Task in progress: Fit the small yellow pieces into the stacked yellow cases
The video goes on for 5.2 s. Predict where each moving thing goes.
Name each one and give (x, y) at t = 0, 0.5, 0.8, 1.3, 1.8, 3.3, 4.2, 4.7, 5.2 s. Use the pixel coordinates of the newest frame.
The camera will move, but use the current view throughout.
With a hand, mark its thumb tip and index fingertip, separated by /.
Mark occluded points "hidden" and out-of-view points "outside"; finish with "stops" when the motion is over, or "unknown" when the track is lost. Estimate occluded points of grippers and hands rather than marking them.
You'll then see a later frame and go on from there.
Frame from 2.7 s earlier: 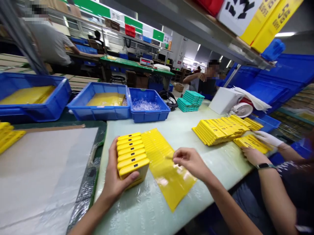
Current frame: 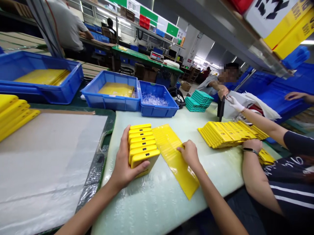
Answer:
glossy yellow sticker sheet: (177, 159) (180, 160) (180, 162) (177, 170) (177, 170) (177, 170) (177, 170) (176, 161) (179, 160)
pair of small yellow strips: hidden hidden (180, 149) (155, 133) (149, 136) (145, 133) (143, 133) hidden hidden
right hand: (180, 148)/(182, 150) (180, 148)/(181, 149) (181, 146)/(183, 147) (154, 124)/(156, 127) (143, 126)/(147, 132) (144, 129)/(149, 126) (142, 127)/(144, 123) (174, 150)/(177, 155) (171, 158)/(173, 158)

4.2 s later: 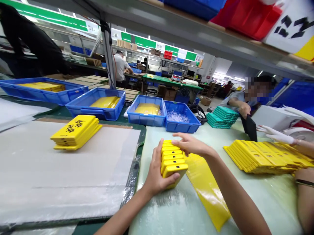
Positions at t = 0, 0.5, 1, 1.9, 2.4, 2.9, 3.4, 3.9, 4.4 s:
glossy yellow sticker sheet: (207, 186) (203, 176) (205, 177) (205, 177) (203, 190) stops
pair of small yellow strips: hidden hidden hidden (194, 172) (186, 149) (181, 155) (182, 159) (183, 153) (184, 148)
right hand: (171, 139)/(170, 135) (199, 166)/(202, 171) (196, 174)/(198, 175) (196, 171)/(198, 170) (182, 142)/(186, 145) (176, 147)/(180, 152) (178, 151)/(186, 159) unknown

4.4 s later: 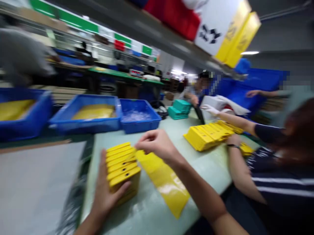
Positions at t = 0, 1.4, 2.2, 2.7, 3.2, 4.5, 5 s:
glossy yellow sticker sheet: (164, 180) (164, 180) (169, 175) stops
pair of small yellow strips: (132, 155) (126, 166) hidden hidden hidden hidden hidden
left hand: (131, 179)/(104, 152) (136, 187)/(107, 153) (135, 185)/(107, 152) stops
right hand: (129, 149)/(136, 147) (122, 165)/(138, 157) (161, 169)/(159, 165) (167, 157)/(165, 159) (164, 158)/(167, 161) (164, 158)/(167, 158) (164, 158)/(168, 157)

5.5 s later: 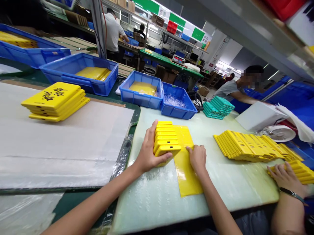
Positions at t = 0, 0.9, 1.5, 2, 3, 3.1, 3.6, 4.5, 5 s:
glossy yellow sticker sheet: (187, 161) (191, 161) (190, 161) (193, 160) (193, 162) (193, 164) (193, 178) stops
pair of small yellow strips: hidden hidden hidden hidden hidden (186, 145) (200, 140) (177, 150) (183, 152)
right hand: (189, 146)/(192, 150) (187, 146)/(190, 147) (187, 146)/(189, 149) (187, 146)/(188, 145) (188, 144)/(188, 144) (189, 142)/(189, 144) (197, 132)/(198, 134) (172, 138)/(174, 145) (180, 144)/(179, 137)

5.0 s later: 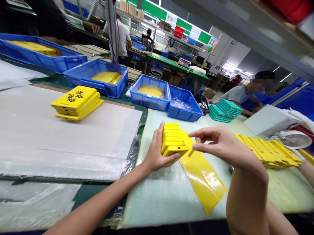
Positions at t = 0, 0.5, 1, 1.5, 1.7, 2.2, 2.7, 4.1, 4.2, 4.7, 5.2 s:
pair of small yellow strips: (190, 152) (179, 148) (176, 148) (178, 150) hidden hidden hidden hidden hidden hidden hidden
right hand: (187, 144)/(186, 138) (182, 142)/(183, 137) (181, 145)/(183, 140) (181, 138)/(177, 131) (189, 133)/(185, 131) (174, 144)/(171, 128) (177, 144)/(178, 145) (182, 136)/(182, 139) (177, 138)/(178, 141) (168, 141)/(170, 143) (174, 141)/(175, 144)

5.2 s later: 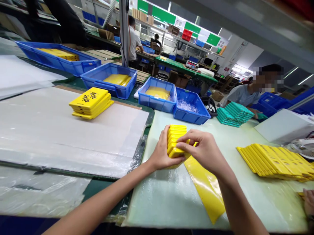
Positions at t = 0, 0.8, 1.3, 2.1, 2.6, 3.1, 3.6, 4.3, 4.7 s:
right hand: (180, 143)/(180, 146) (191, 132)/(190, 136) (184, 137)/(185, 141) (197, 126)/(196, 128) (195, 128)/(194, 132) (183, 134)/(183, 138) (175, 135)/(175, 138) (170, 130)/(173, 134) (191, 124)/(192, 127)

